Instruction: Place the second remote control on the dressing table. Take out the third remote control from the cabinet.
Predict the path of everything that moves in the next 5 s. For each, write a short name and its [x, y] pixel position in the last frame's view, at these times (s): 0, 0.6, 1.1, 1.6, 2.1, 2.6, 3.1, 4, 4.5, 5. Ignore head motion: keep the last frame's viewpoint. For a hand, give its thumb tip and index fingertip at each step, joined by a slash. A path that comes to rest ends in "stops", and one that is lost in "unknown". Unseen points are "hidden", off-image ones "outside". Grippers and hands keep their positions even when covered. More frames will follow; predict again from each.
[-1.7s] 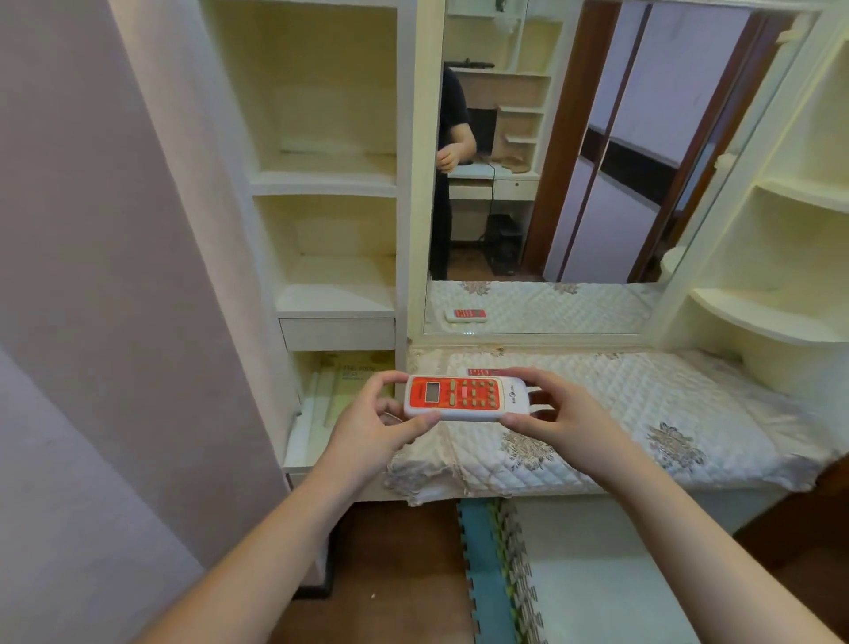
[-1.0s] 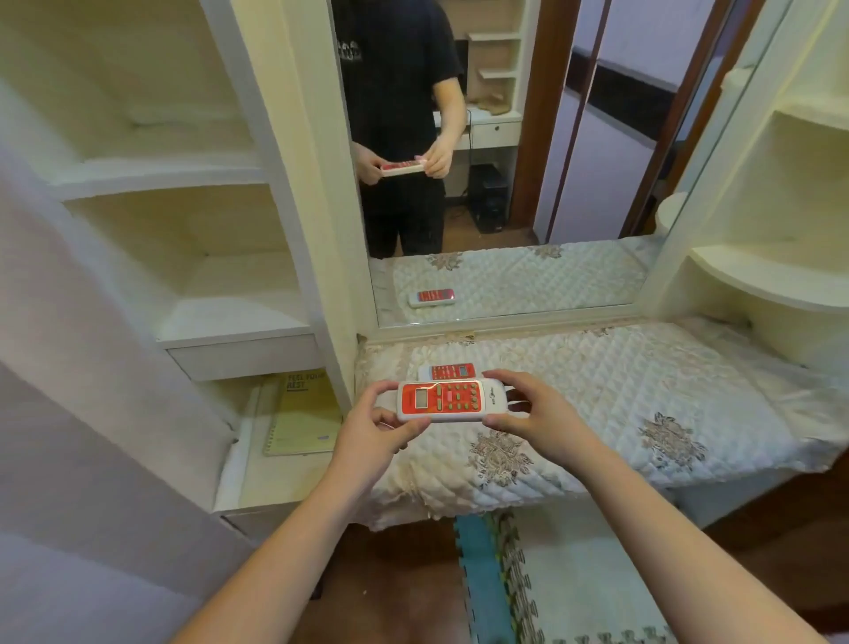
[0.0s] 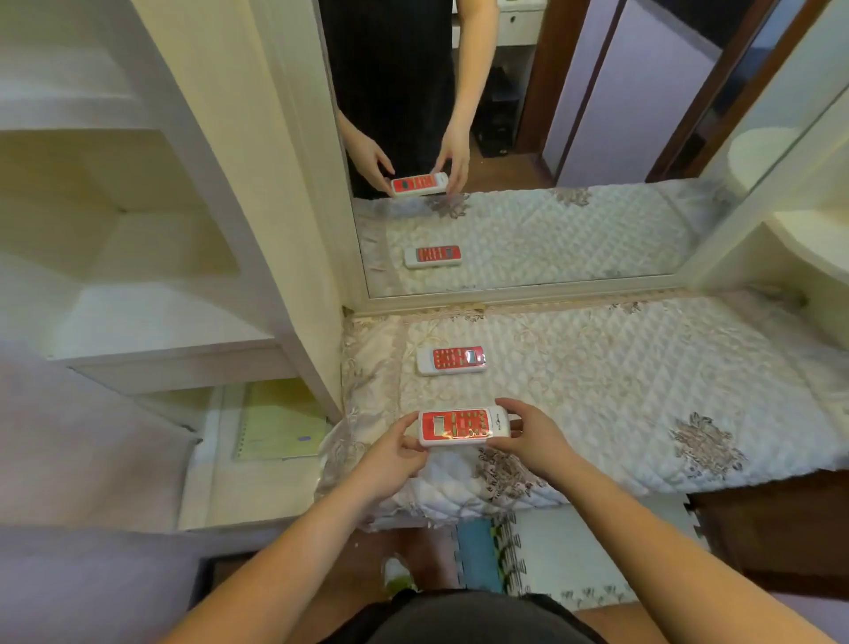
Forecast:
left hand: [425, 458]/[418, 414] [438, 429]/[436, 411] [430, 413]/[431, 399] [432, 409]/[412, 398] [431, 417]/[419, 402] [440, 419]/[427, 408] [419, 462]/[395, 446] outside unknown
right hand: [488, 445]/[497, 402] [485, 432]/[500, 404] [497, 414]/[483, 405] [501, 410]/[499, 397] [505, 413]/[500, 396] [489, 399]/[483, 396] [455, 430]/[443, 407] outside unknown

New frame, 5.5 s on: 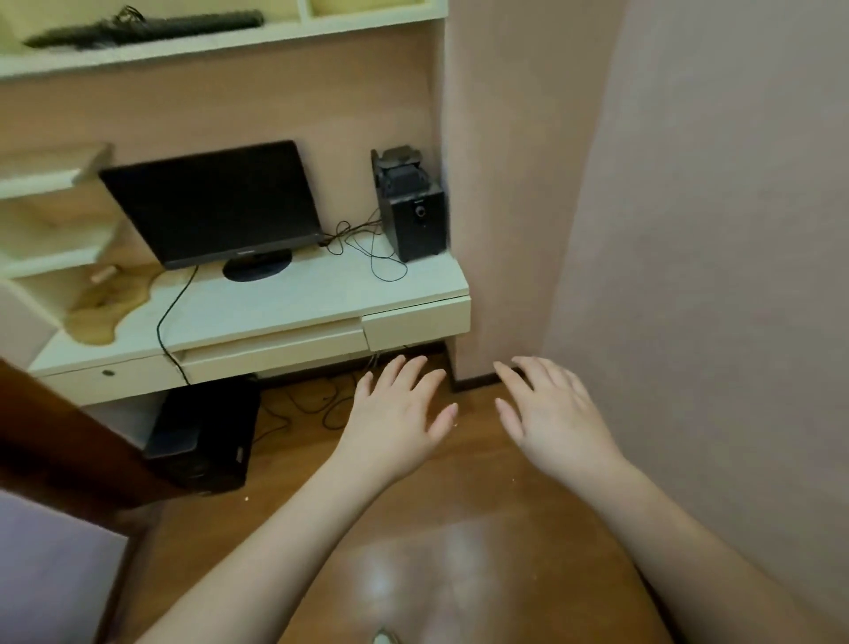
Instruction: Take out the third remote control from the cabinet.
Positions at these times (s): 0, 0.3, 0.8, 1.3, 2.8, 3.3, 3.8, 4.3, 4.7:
left hand: [454, 401]/[443, 362] [356, 338]/[354, 310] [329, 215]/[332, 195] [384, 103]/[379, 86] outside outside outside outside outside
right hand: [503, 400]/[504, 368] [382, 331]/[397, 311] [369, 209]/[374, 180] [413, 109]/[416, 91] outside outside outside outside outside

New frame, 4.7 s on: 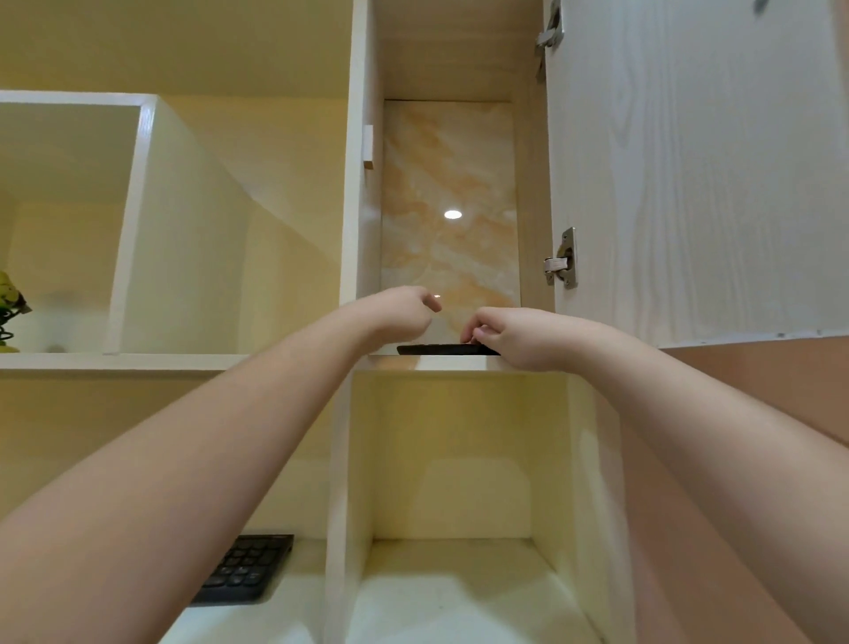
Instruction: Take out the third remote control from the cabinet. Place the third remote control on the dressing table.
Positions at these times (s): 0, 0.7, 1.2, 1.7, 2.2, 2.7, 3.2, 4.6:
black remote control: [448, 349] [443, 349] [460, 323] [454, 312] [404, 347] [410, 643] hidden hidden
left hand: [414, 311]/[439, 305] [414, 292]/[402, 324] [408, 280]/[412, 299] [405, 278]/[416, 300] [390, 322]/[398, 321] [399, 508]/[428, 505] outside unknown
right hand: [477, 326]/[462, 343] [456, 341]/[478, 352] [471, 334]/[489, 339] [471, 331]/[492, 315] [464, 374]/[482, 330] outside/[536, 577] unknown

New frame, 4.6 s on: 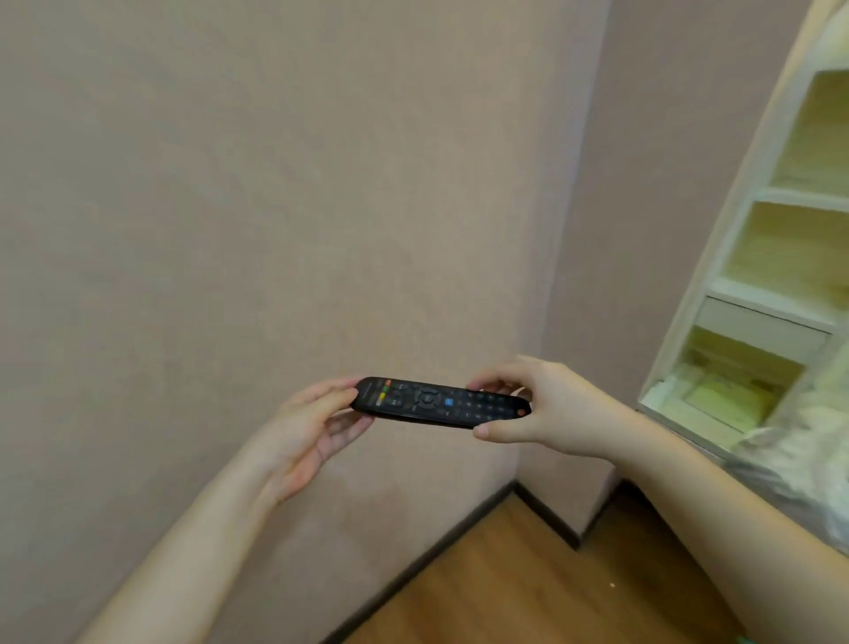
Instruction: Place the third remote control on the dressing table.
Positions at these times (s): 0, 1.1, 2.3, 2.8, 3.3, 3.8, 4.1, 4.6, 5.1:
black remote control: [442, 404] outside outside outside outside outside stops
left hand: [356, 396]/[370, 383] outside outside outside outside outside outside outside outside
right hand: [473, 430]/[464, 392] outside outside outside outside outside outside outside outside

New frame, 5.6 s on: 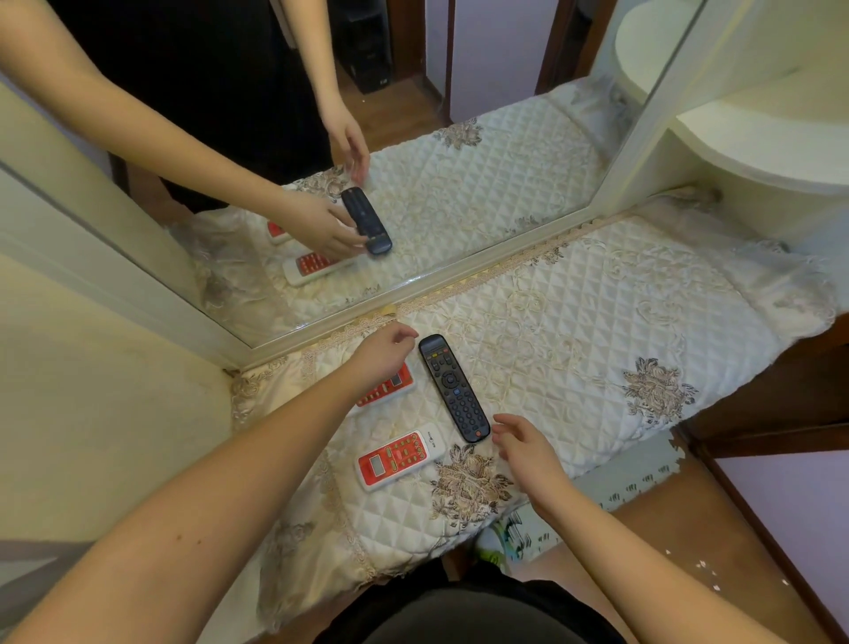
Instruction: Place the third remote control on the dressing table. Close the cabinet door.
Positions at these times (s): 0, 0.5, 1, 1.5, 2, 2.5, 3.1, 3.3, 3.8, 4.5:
left hand: [411, 335]/[418, 335] [421, 418]/[413, 386] [439, 509]/[409, 467] outside/[272, 616] outside unknown
right hand: [502, 432]/[492, 419] [484, 436]/[481, 416] [496, 491]/[480, 457] [384, 588]/[364, 543] outside outside unknown

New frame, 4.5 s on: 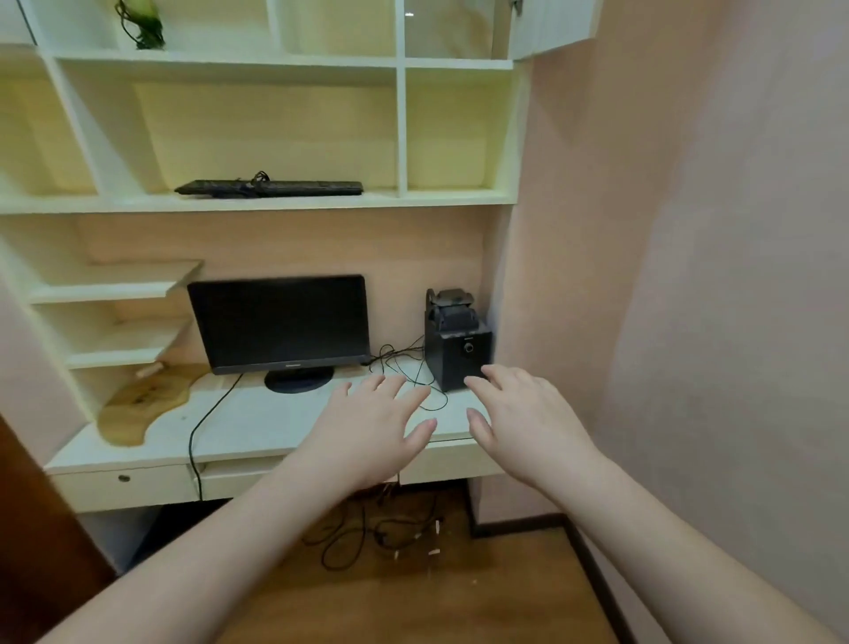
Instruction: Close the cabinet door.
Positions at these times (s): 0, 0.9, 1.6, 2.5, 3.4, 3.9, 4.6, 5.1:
cream cabinet door with metal handle: [553, 24] [553, 24] [553, 24] [553, 24] outside outside outside outside
left hand: [435, 415]/[431, 378] [468, 223]/[462, 200] [453, 136]/[456, 108] [577, 45]/[573, 18] outside [451, 14]/outside [439, 17]/outside [430, 29]/outside
right hand: [468, 404]/[465, 371] [484, 228]/[482, 200] [474, 134]/[476, 103] outside outside outside [452, 6]/outside [443, 15]/outside

